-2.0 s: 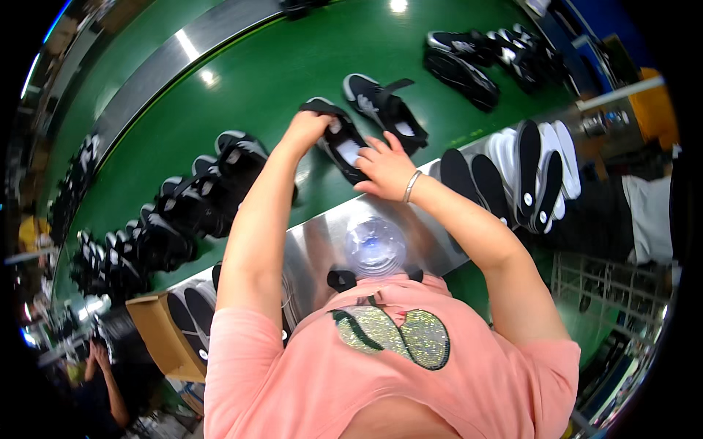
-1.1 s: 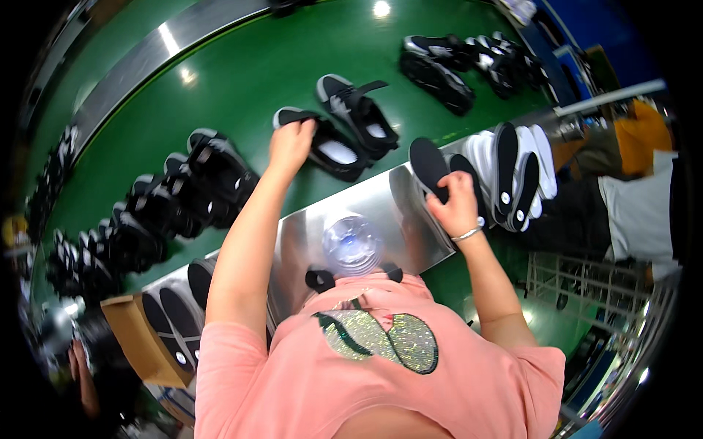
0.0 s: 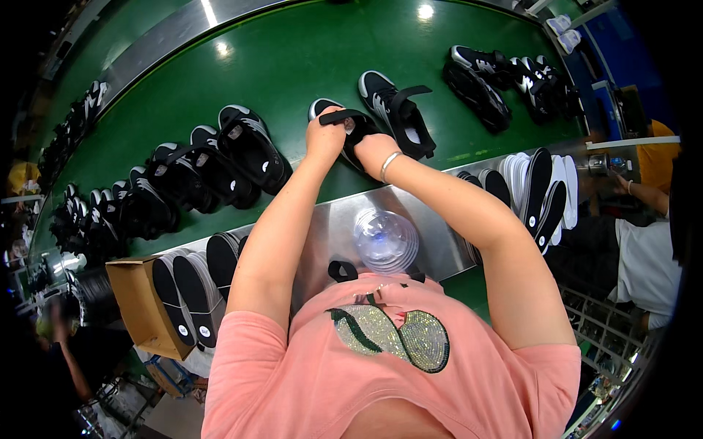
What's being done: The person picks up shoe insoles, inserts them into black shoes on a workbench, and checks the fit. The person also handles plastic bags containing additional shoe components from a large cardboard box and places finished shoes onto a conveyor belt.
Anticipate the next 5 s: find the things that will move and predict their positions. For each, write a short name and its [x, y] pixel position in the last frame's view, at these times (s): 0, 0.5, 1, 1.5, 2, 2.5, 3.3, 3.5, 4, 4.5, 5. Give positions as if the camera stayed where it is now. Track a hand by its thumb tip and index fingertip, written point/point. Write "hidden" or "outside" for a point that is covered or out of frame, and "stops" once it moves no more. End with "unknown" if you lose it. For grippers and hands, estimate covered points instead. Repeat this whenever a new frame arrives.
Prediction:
black and grey strap sneaker: [350, 135] [348, 137] [348, 139] [347, 144] [333, 140] [305, 139] stops
black and grey strap sneaker: [397, 113] [397, 113] [397, 113] [397, 113] [397, 113] [390, 122] [389, 127] [383, 130] stops
black insole with white sticker: [358, 136] [359, 144] [361, 153] [362, 163] [342, 148] hidden hidden hidden [312, 150] stops
black insole with white sticker: [497, 188] [497, 188] [497, 188] [497, 188] [497, 188] [497, 188] [505, 174] [484, 136] [393, 146] [384, 140] [381, 142]
left hand: [341, 114]/[344, 113] [339, 111]/[339, 115] [339, 111]/[337, 115] [341, 115]/[343, 122] [306, 116]/[305, 106] [390, 123]/[379, 88] [386, 117]/[379, 104] [376, 109]/[368, 101] [370, 110]/[364, 110] stops
right hand: [370, 160]/[369, 159] [373, 164]/[367, 157] [373, 163]/[370, 157] [350, 148]/[348, 150] [386, 176]/[387, 181] [470, 190]/[474, 187] [495, 190]/[510, 178] [482, 159]/[485, 156] [400, 161]/[402, 150] [389, 151]/[387, 149] [392, 156]/[389, 152]

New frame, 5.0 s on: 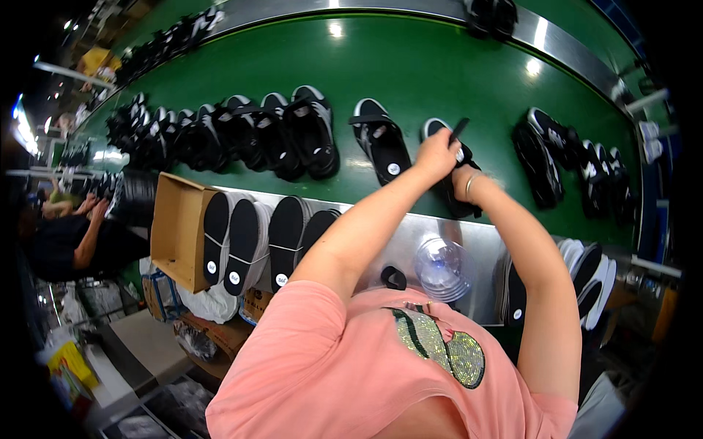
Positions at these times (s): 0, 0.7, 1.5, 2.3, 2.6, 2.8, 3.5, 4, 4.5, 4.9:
black and grey strap sneaker: [456, 162] [447, 163] [468, 170] [425, 144] stops
black and grey strap sneaker: [537, 165] [537, 165] [537, 165] [495, 159] [495, 160] [494, 161] [484, 163] [481, 174] [481, 173] [472, 173]
black and grey strap sneaker: [554, 136] [554, 136] [554, 136] [554, 136] [545, 129] [542, 139] [517, 170] stops
black insole with white sticker: [453, 175] [449, 176] hidden [421, 156] stops
black insole with white sticker: [544, 264] [544, 264] [544, 264] [544, 264] [544, 264] [544, 264] [544, 264] [544, 264] [548, 261] [536, 219]
left hand: [457, 142]/[450, 139] [444, 141]/[440, 142] [465, 179]/[476, 167] [497, 209]/[506, 179] [496, 217]/[507, 191] [494, 209]/[493, 195] [494, 173]/[496, 161] [484, 149]/[484, 148] [494, 167]/[486, 157] [481, 156]/[479, 154]
right hand: [459, 192]/[458, 187] [448, 201]/[449, 196] [471, 274]/[471, 260] [517, 178]/[520, 178] [564, 157]/[567, 145] [544, 166]/[549, 161] [579, 264]/[589, 269] [581, 263]/[589, 263] [519, 274]/[535, 268] [495, 205]/[495, 204]

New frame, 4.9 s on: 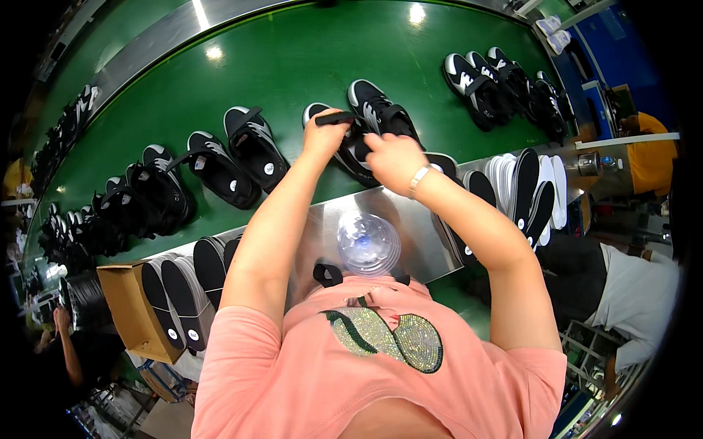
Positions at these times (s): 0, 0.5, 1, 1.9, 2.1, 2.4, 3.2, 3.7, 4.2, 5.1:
black and grey strap sneaker: [345, 143] [343, 145] [336, 142] [332, 146] [332, 147] [329, 149] [300, 141] stops
black and grey strap sneaker: [383, 115] [383, 115] [383, 115] [383, 115] [383, 115] [383, 115] [377, 129] [374, 139] [382, 140] [359, 137]
black insole with white sticker: [423, 165] [367, 154] [358, 154] [345, 155] [346, 166] [338, 162] [316, 152] hidden hidden hidden
black insole with white sticker: [481, 189] [481, 189] [481, 189] [481, 189] [481, 189] [481, 189] [481, 189] [481, 189] [483, 193] [375, 167]
left hand: [350, 121]/[348, 119] [342, 115]/[339, 118] [331, 119]/[331, 121] [325, 117]/[324, 121] [326, 122]/[324, 125] [312, 119]/[311, 119] [381, 148]/[366, 98] [359, 125]/[352, 120] [362, 132]/[366, 119] [357, 114]/[348, 116]
right hand: [380, 165]/[381, 164] [393, 177]/[395, 169] [346, 167]/[345, 164] [350, 180]/[347, 173] [328, 139]/[329, 148] [346, 158]/[347, 166] [403, 129]/[401, 116] [417, 143]/[414, 143] [472, 212]/[487, 202] [363, 156]/[367, 154]

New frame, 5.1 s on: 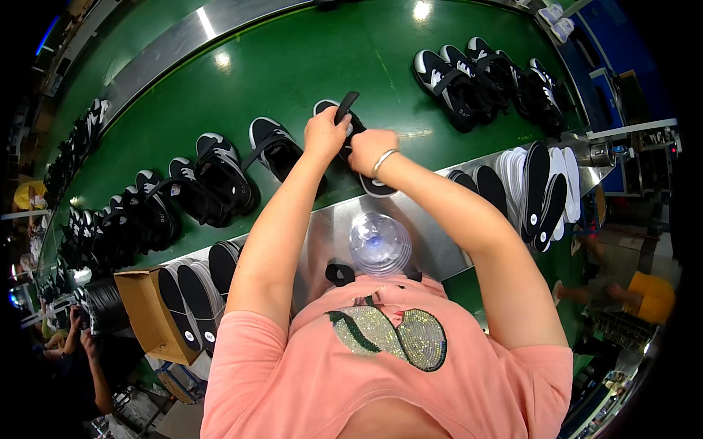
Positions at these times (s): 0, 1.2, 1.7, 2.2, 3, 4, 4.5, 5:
black insole with white sticker: [368, 170] [363, 162] [447, 149] [463, 156] [469, 202] [510, 176] [504, 172] [503, 173]
left hand: [348, 117]/[340, 120] [336, 115]/[331, 117] [331, 115]/[325, 119] [330, 113]/[323, 110] [337, 113]/[331, 113] [332, 116]/[327, 120] [328, 118]/[324, 121] [327, 117]/[321, 121]
right hand: [356, 159]/[362, 157] [353, 156]/[361, 159] [464, 201]/[472, 192] [475, 209]/[484, 202] [480, 214]/[489, 210] [504, 196]/[518, 190] stops

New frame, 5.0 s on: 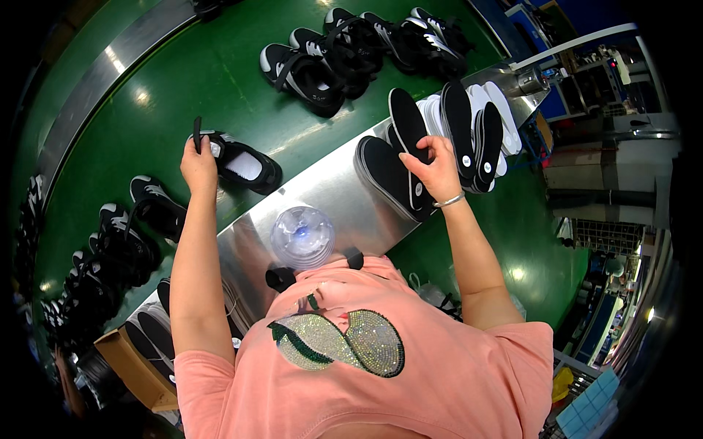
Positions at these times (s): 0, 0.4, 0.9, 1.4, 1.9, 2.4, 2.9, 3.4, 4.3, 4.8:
black and grey strap sneaker: [238, 162] [236, 163] [233, 165] [233, 159] [239, 150] [245, 146] [253, 125] [251, 140] [245, 144] [242, 147]
black insole with white sticker: [410, 128] [416, 158] [416, 158] hidden hidden hidden hidden hidden hidden hidden
stack of black insoles: [400, 148] [400, 148] [400, 148] [416, 146] [412, 146] [411, 149] [408, 148] [408, 141] [410, 146] [415, 150]
left hand: [203, 136]/[202, 141] [202, 138]/[199, 140] [196, 141]/[194, 144] [202, 129]/[198, 130] [211, 119]/[207, 121] [212, 117]/[214, 121] [232, 100]/[228, 101] [218, 121]/[215, 124] [212, 124]/[209, 127] [206, 126]/[206, 130]
right hand: [407, 156]/[423, 144] [483, 132]/[498, 133] [387, 197]/[394, 171] [416, 171]/[429, 152] [416, 168]/[429, 154] [414, 169]/[426, 151] [338, 139]/[334, 124] [407, 157]/[416, 142] [413, 169]/[428, 144] [391, 190]/[405, 158]

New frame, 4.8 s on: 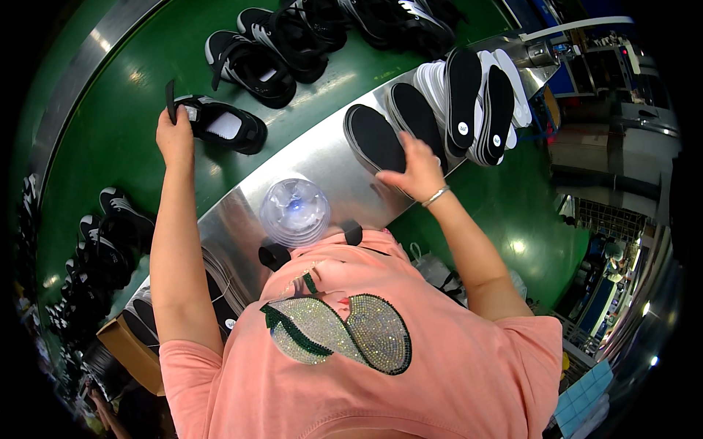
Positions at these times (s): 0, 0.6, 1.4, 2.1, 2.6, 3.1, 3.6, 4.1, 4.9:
black and grey strap sneaker: [127, 217] [127, 217] [127, 217] [127, 217] [124, 169] [91, 47] [109, 26] outside outside
black and grey strap sneaker: [221, 124] [217, 126] [215, 124] [184, 131] [165, 136] [123, 31] [134, 16] outside outside
black and grey strap sneaker: [421, 25] [421, 25] [421, 25] [421, 25] [421, 25] [421, 25] [386, 18] stops
stack of black insoles: [375, 143] [367, 141] [372, 161] [377, 146] [377, 146] [377, 146] [377, 146] [377, 146] [385, 136]
left hand: [181, 106]/[181, 109] [177, 109]/[177, 112] [193, 99]/[173, 101] [169, 155]/[157, 156] [179, 167]/[161, 177] [112, 53]/[104, 59] [128, 29]/[113, 33] [238, 129]/[218, 118] [397, 145]/[366, 145]
right hand: [387, 169]/[404, 132] [391, 174]/[392, 140] [338, 130]/[338, 102] [272, 81]/[274, 60] [207, 172]/[201, 161] [361, 39]/[358, 15] [425, 55]/[419, 34] [422, 17]/[422, 8] [430, 158]/[438, 144]

